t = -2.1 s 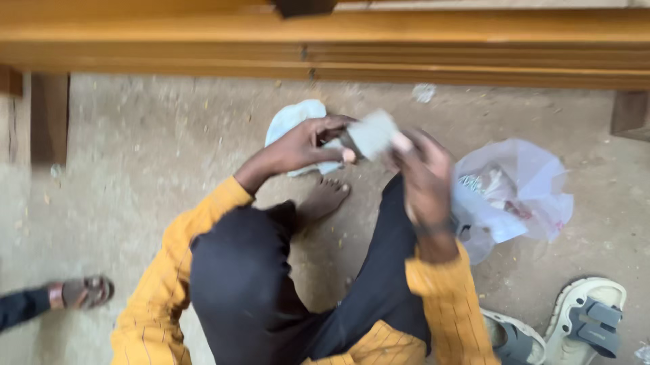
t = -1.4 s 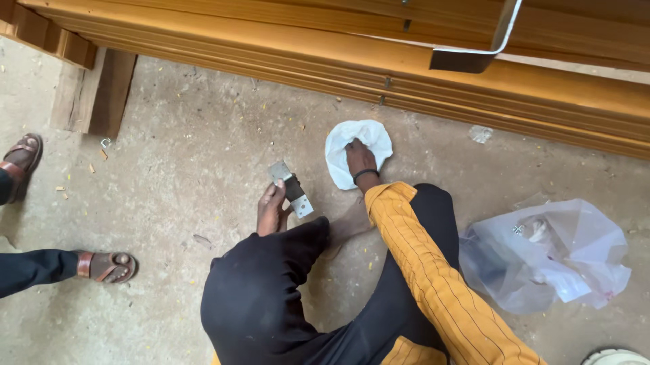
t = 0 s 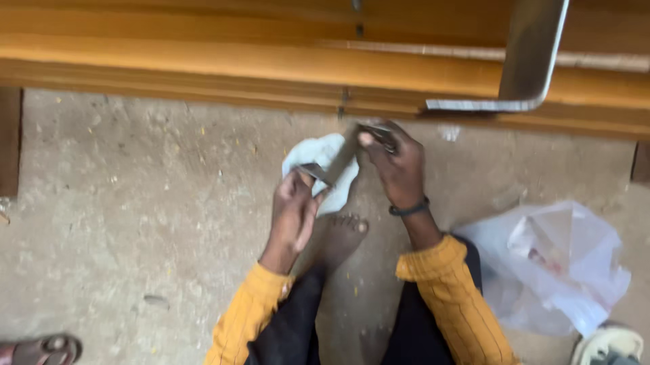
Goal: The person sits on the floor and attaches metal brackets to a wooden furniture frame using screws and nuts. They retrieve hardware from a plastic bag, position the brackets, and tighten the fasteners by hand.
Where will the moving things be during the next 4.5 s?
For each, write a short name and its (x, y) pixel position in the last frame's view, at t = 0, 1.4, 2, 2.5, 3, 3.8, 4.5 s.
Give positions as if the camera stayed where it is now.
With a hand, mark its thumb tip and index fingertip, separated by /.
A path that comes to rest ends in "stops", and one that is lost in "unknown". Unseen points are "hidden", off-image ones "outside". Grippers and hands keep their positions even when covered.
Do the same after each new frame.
Z-shaped steel bracket: (343, 157) (441, 33) (431, 43) (428, 48) (421, 50) (488, 35) (440, 43)
silver hex nut: hidden hidden (382, 112) (399, 41) (392, 17) (399, 10) (404, 5)
left hand: (311, 177)/(310, 162) (382, 10)/outside (367, 11)/outside (360, 27)/outside (363, 25)/outside (447, 12)/outside (393, 18)/(373, 13)
right hand: (366, 137)/(366, 126) (444, 94)/(464, 101) (402, 107)/(387, 99) (394, 69)/(399, 46) (387, 37)/(379, 37) (444, 26)/(448, 12) (463, 103)/(465, 104)

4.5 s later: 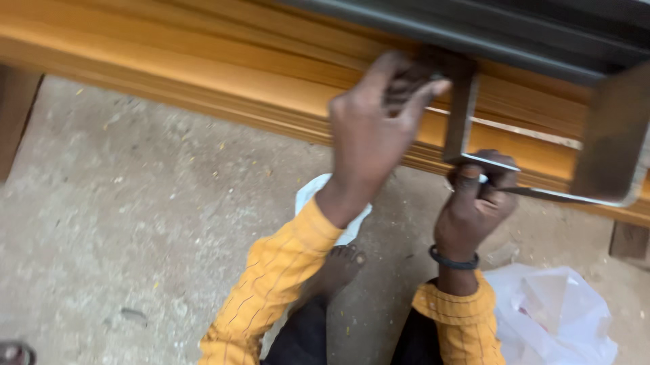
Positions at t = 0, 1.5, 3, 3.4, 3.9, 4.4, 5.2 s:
Z-shaped steel bracket: (461, 114) (432, 123) stops
silver hex nut: (437, 78) hidden (408, 86) (407, 89) (405, 92) (409, 87) (408, 87)
silver hex nut: (482, 179) (461, 186) (457, 185) stops
left hand: (427, 87)/(408, 79) (415, 80)/(418, 107) (428, 91)/(410, 107) (402, 95)/(415, 109) (402, 103)/(412, 99) (395, 91)/(392, 79) (397, 102)/(399, 113)
right hand: (474, 166)/(474, 167) (445, 170)/(450, 178) (440, 170)/(444, 175) stops

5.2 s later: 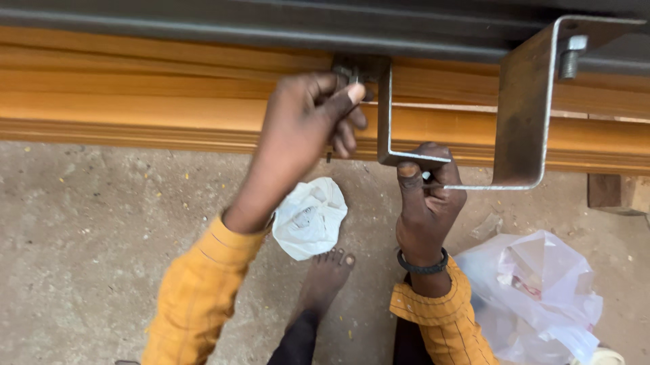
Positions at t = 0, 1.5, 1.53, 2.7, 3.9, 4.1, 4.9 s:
Z-shaped steel bracket: (385, 112) (390, 101) (388, 100) (395, 98) (348, 83) (352, 80) (333, 105)
silver hex nut: (356, 80) hidden hidden hidden hidden (372, 59) hidden
left hand: (349, 97)/(354, 108) (341, 84)/(338, 108) (345, 78)/(341, 103) (362, 67)/(357, 82) (309, 135)/(302, 122) (313, 131)/(305, 117) (329, 137)/(320, 120)
right hand: (403, 162)/(410, 162) (412, 150)/(416, 157) (412, 150)/(415, 157) (411, 140)/(424, 143) (381, 56)/(377, 89) (395, 57)/(379, 69) (367, 83)/(353, 110)

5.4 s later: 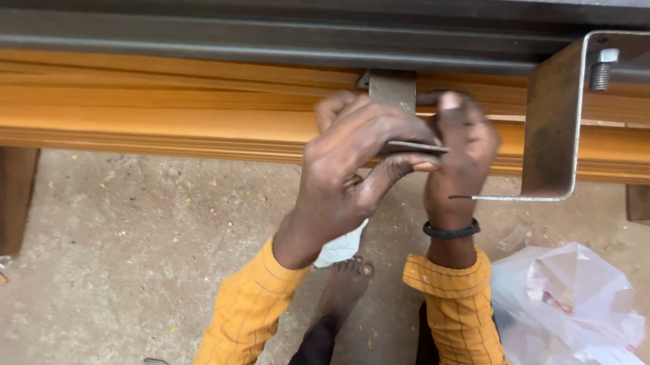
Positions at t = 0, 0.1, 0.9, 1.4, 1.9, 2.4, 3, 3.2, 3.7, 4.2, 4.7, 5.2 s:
Z-shaped steel bracket: (392, 99) (405, 93) (430, 84) (429, 103) (445, 99) (427, 100) (423, 89) (428, 86) (368, 105) (352, 114) (363, 109) (359, 112)
silver hex nut: hidden hidden hidden hidden hidden (507, 173) hidden hidden hidden (401, 125) (403, 121) hidden
left hand: (444, 156)/(441, 135) (454, 162)/(452, 140) (471, 146)/(483, 132) (421, 145)/(407, 106) (438, 149)/(398, 94) (446, 153)/(425, 134) (417, 148)/(439, 122) (479, 140)/(491, 119) (334, 136)/(323, 133) (303, 152)/(300, 144) (314, 134)/(319, 131) (311, 151)/(307, 145)
right hand: (455, 108)/(433, 116) (484, 119)/(463, 124) (494, 147)/(512, 139) (483, 150)/(489, 159) (504, 150)/(507, 163) (493, 164)/(494, 150) (491, 132)/(466, 134) (474, 125)/(459, 136) (399, 97)/(391, 118) (378, 87)/(384, 127) (390, 85)/(386, 122) (396, 83)/(385, 115)

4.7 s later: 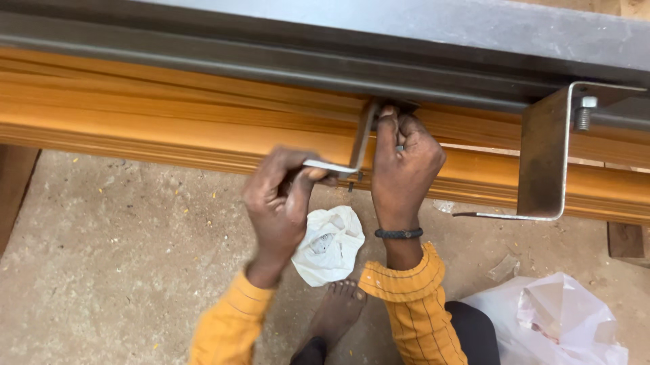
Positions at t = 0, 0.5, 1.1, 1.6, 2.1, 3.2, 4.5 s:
Z-shaped steel bracket: (363, 136) (359, 138) (361, 132) (372, 124) stops
large translucent plastic bag: (554, 322) (554, 322) (554, 322) (554, 322) (554, 322) outside (555, 362)
left hand: (318, 155)/(323, 153) (314, 171)/(311, 165) (304, 169)/(306, 161) (329, 225)/(330, 229) (292, 242)/(300, 230) (281, 250)/(277, 246) (338, 206)/(337, 200)
right hand: (390, 116)/(385, 150) (396, 115)/(384, 143) (391, 107)/(391, 150) (394, 249)/(389, 251) (508, 286)/(491, 296) outside (412, 177)/(405, 166)

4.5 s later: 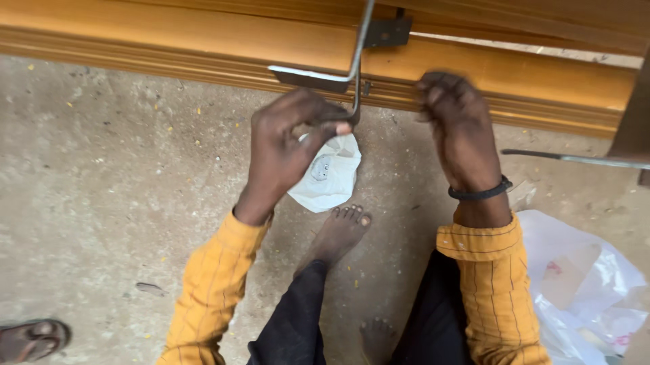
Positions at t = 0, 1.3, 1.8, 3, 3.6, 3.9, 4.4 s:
dark bent steel bracket: (362, 69) (390, 52) (387, 48) (386, 42) stops
left hand: (345, 125)/(343, 118) (354, 95)/(357, 88) (363, 96)/(359, 83) (363, 91)/(355, 73) (365, 94)/(358, 82) stops
right hand: (436, 90)/(429, 76) (411, 24)/(428, 31) (425, 18)/(410, 46) (411, 50)/(424, 36) (419, 17)/(404, 37) (433, 13)/(406, 32) (427, 21)/(408, 36)

